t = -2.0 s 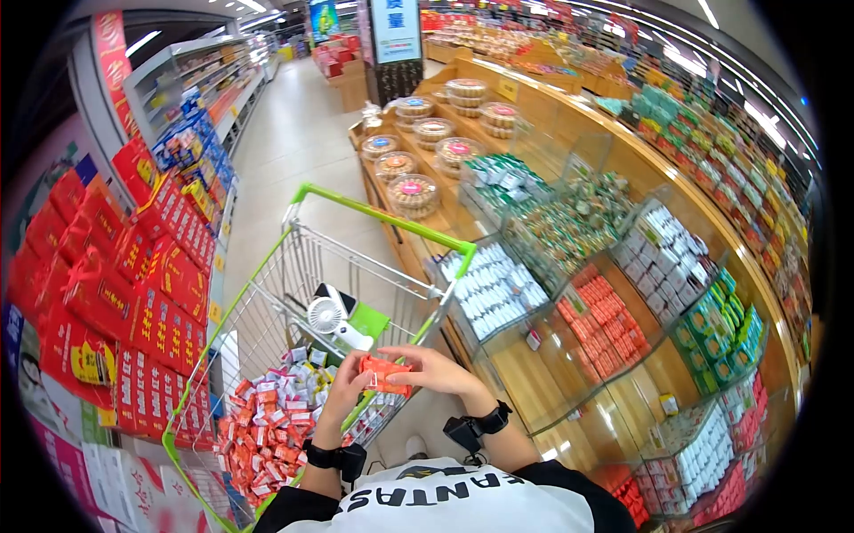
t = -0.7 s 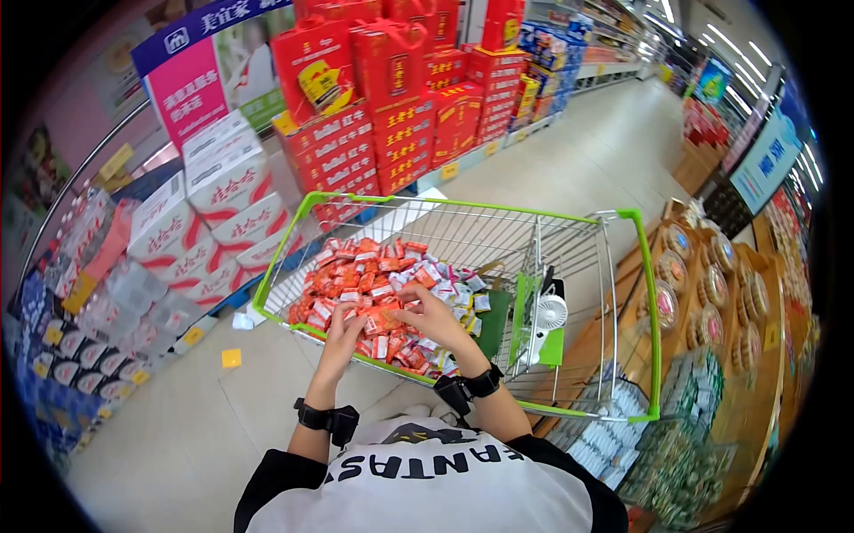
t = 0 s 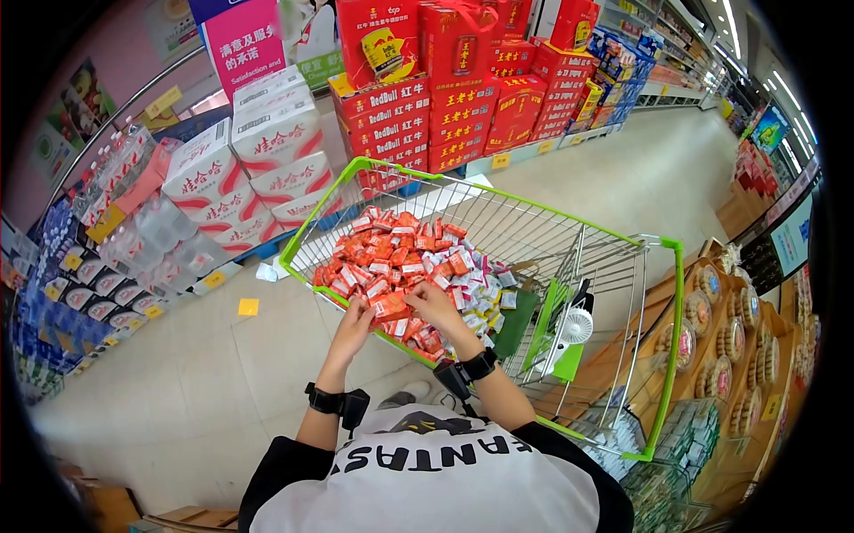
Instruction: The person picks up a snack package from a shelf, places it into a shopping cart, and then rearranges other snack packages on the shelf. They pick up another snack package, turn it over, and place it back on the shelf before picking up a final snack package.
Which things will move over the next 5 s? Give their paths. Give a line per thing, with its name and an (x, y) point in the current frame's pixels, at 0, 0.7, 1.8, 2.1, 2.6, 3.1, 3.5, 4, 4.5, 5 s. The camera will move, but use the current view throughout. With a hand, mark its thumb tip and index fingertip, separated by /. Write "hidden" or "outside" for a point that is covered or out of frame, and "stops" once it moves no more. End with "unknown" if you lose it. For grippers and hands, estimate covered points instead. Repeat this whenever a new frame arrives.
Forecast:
left hand: (371, 304)/(369, 309) (352, 271)/(346, 262) (414, 297)/(421, 295) (474, 355)/(474, 360) (468, 451)/(473, 462) (495, 478)/(515, 484) (471, 522)/(482, 528) outside outside outside
right hand: (404, 293)/(411, 296) (408, 253)/(404, 246) (517, 270)/(509, 254) (598, 292)/(593, 276) (636, 380)/(639, 360) (607, 465)/(617, 448) outside/(605, 528) outside outside outside

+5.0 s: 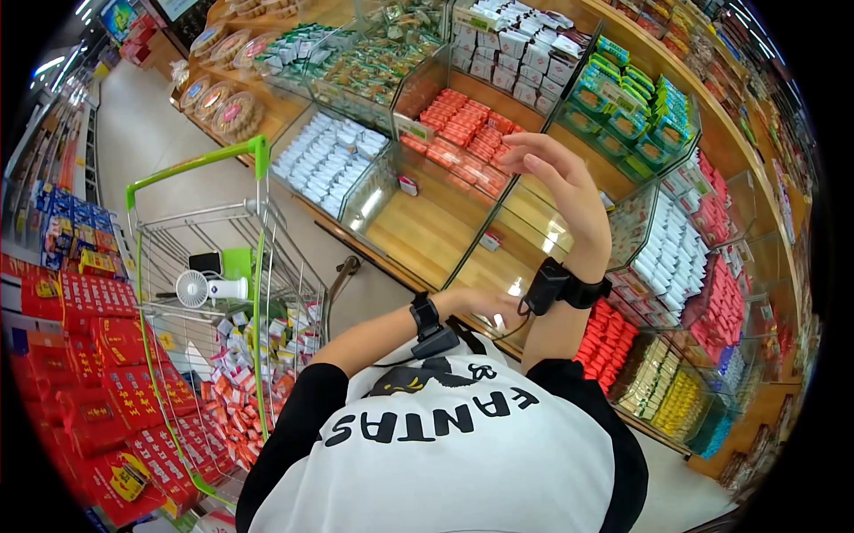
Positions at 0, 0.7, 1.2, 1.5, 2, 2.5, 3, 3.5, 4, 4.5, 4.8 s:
left hand: (518, 314)/(528, 311) (461, 232)/(474, 239) (445, 112)/(451, 115) (449, 113)/(449, 113) (451, 120)/(445, 121) stops
right hand: (529, 153)/(510, 137) (543, 106)/(534, 100) (496, 126)/(493, 123) (480, 131)/(477, 130) (454, 148)/(459, 151) (451, 161)/(453, 158) (456, 162)/(459, 163) stops

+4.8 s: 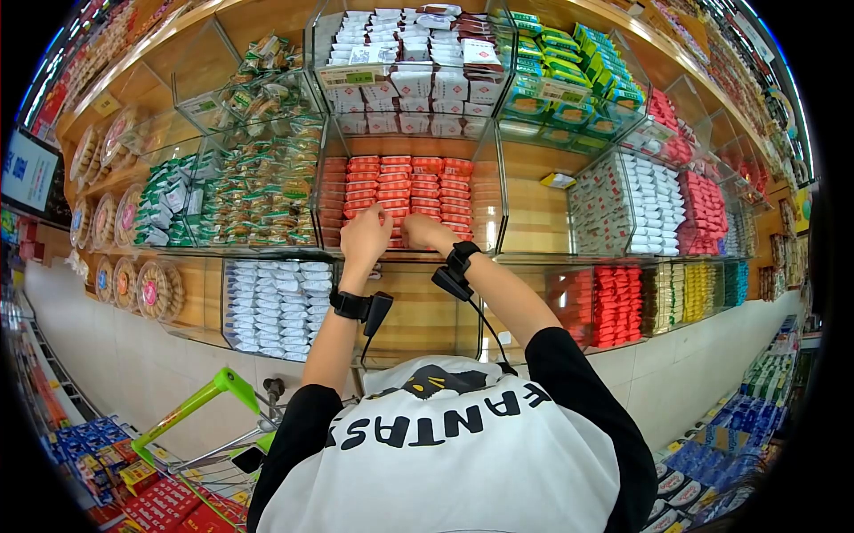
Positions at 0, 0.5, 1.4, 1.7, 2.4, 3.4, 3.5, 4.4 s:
bunch of orange-red snack packets: hidden hidden (397, 239) (395, 235) (406, 212) (370, 300) (365, 314) (343, 371)
left hand: (387, 214)/(380, 212) (387, 212)/(380, 211) (386, 213)/(379, 211) (384, 222)/(381, 212) (387, 200)/(376, 179) (377, 289)/(353, 263) (375, 303)/(355, 279) (310, 351)/(311, 343)
right hand: (409, 235)/(416, 237) (410, 239)/(414, 235) (408, 240)/(414, 237) (409, 242)/(411, 238) (422, 223)/(434, 221) (403, 317)/(409, 306) (398, 327)/(405, 317) (370, 398)/(378, 367)

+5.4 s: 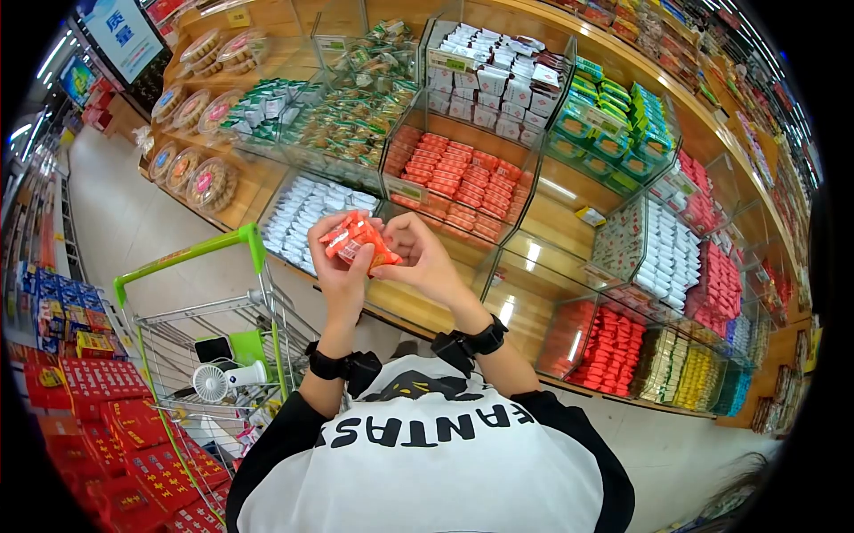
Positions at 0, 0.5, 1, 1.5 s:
bunch of orange-red snack packets: (360, 241) (351, 269) (350, 323) (368, 379)
left hand: (366, 240)/(340, 212) (372, 274)/(337, 242) (371, 330)/(333, 304) (388, 383)/(341, 359)
right hand: (376, 269)/(391, 236) (372, 290)/(374, 246) (374, 326)/(345, 281) (385, 355)/(373, 349)

